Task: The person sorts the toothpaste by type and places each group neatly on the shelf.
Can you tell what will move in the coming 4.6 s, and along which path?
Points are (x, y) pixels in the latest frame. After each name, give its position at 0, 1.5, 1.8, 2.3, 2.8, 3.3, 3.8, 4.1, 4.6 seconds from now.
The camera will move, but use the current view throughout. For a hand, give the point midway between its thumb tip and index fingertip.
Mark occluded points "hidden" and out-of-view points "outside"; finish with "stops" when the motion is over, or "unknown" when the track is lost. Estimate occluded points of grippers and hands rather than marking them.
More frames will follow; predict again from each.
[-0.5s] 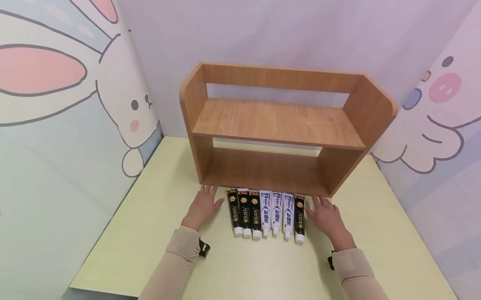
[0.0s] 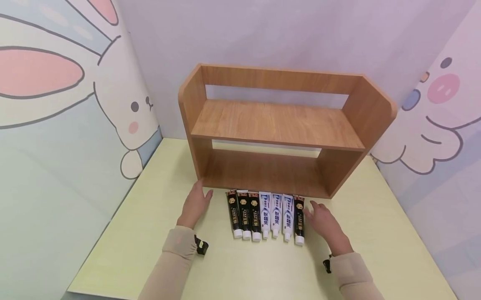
black toothpaste tube: (299, 220) (299, 220) (299, 220) (299, 220) (301, 221) (303, 218) (303, 209) (305, 205) (305, 198)
left hand: (206, 186) (197, 171) stops
right hand: (311, 209) (303, 221) (302, 221) (302, 222) (305, 223) (307, 219) (309, 211) (309, 207) (309, 201)

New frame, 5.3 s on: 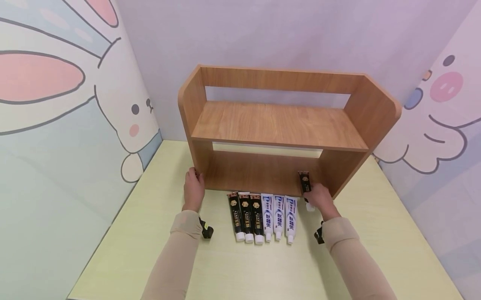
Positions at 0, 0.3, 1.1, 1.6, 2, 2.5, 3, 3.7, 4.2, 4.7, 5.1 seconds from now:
black toothpaste tube: (307, 191) (306, 188) (304, 182) (305, 180) stops
right hand: (311, 194) (311, 192) (307, 184) (307, 180) (307, 180) (307, 179) (310, 180) (306, 181) (304, 184) (301, 192) (298, 200)

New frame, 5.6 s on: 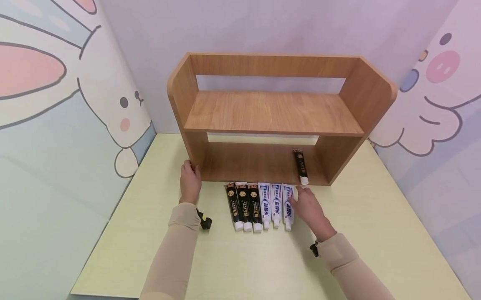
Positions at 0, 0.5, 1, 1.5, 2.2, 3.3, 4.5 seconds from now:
white and blue toothpaste tube: (289, 207) (289, 207) (289, 207) (289, 207) (294, 208) (297, 202) (298, 187)
right hand: (296, 194) (294, 201) (291, 209) (291, 211) (296, 212) (298, 205) (301, 186)

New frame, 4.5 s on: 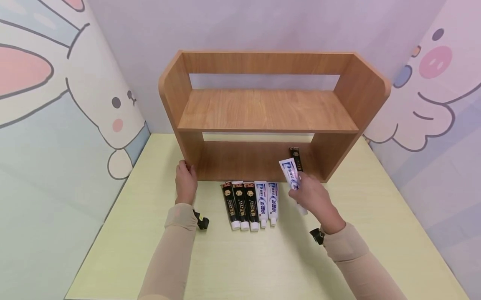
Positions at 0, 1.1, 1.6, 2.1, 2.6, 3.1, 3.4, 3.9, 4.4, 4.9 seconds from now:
white and blue toothpaste tube: (295, 185) (300, 170) (305, 158) (312, 149) (316, 136) (318, 127) (318, 122) (318, 117) stops
right hand: (297, 184) (303, 171) (310, 160) (316, 147) (318, 134) (319, 124) (318, 118) (319, 112) stops

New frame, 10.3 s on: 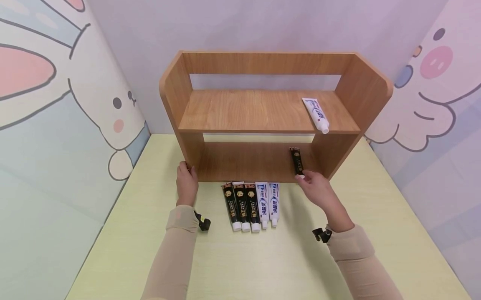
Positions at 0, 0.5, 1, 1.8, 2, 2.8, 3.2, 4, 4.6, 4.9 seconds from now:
right hand: (301, 176) (290, 184) (284, 192) (277, 201) (275, 206) (275, 206) (276, 208) stops

